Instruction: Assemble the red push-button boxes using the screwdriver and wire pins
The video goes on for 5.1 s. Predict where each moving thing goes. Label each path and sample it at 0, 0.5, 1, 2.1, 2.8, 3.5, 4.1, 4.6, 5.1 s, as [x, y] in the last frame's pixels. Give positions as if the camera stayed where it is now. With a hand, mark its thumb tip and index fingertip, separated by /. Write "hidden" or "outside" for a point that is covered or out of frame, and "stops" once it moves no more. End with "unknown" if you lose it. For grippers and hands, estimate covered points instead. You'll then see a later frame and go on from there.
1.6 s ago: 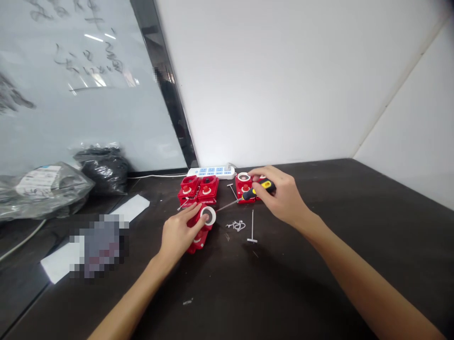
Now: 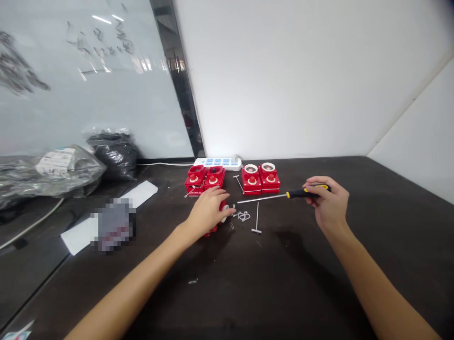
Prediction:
black and yellow screwdriver: [289, 195] [292, 195] [290, 197] [269, 207] [268, 207] [267, 207] [266, 206] [267, 204] [266, 211]
red push-button box with white ring: [214, 226] [213, 223] [213, 223] [214, 208] stops
left hand: [234, 209]/[231, 198] [237, 201]/[235, 206] [232, 194]/[232, 195] [220, 223]/[218, 195] [221, 222]/[218, 195] [221, 222]/[218, 195] [221, 221]/[219, 195] [220, 221]/[219, 195] [220, 221]/[218, 198]
right hand: [307, 186]/[309, 183] [310, 187]/[313, 185] [308, 189]/[309, 186] [285, 199]/[287, 197] [284, 199]/[286, 197] [283, 198]/[286, 198] [280, 193]/[282, 200] [285, 196]/[281, 187] [278, 198]/[278, 208]

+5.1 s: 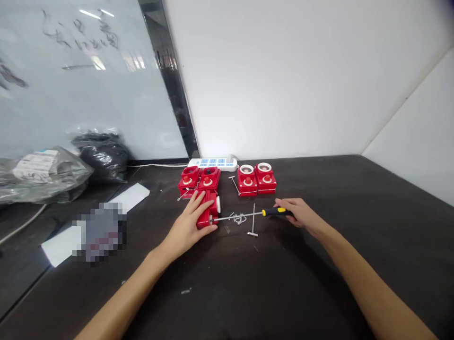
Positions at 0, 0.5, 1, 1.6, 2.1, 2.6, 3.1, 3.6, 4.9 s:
right hand: [275, 199]/[275, 210] [273, 200]/[280, 213] [277, 202]/[272, 195] [275, 199]/[271, 201] [273, 204]/[269, 204] [278, 208]/[275, 200] [277, 198]/[273, 205] [279, 201]/[275, 195] [278, 199]/[273, 194]

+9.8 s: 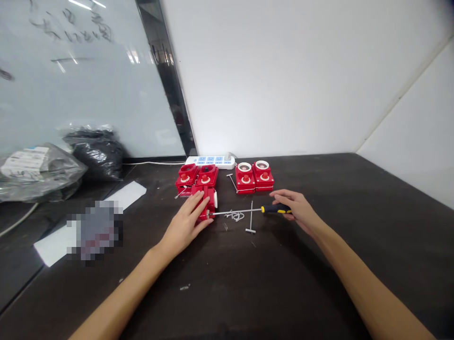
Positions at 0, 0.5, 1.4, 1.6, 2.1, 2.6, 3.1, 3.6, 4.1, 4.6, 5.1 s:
black and yellow screwdriver: [262, 209] [261, 208] [270, 204] [271, 205] [276, 194] [275, 197] [269, 201] [266, 209] [261, 210] [260, 211] [259, 213]
red push-button box with white ring: [206, 205] [206, 205] [206, 203] [206, 202] [196, 198] [196, 198] [204, 204] stops
right hand: [276, 196]/[272, 196] [277, 195]/[271, 195] [285, 195]/[283, 191] [286, 194]/[284, 191] [294, 189]/[294, 190] [291, 191]/[292, 191] [284, 194]/[284, 193] [280, 198]/[280, 196] [276, 200]/[275, 199] [274, 200]/[274, 200] [272, 202]/[271, 201]

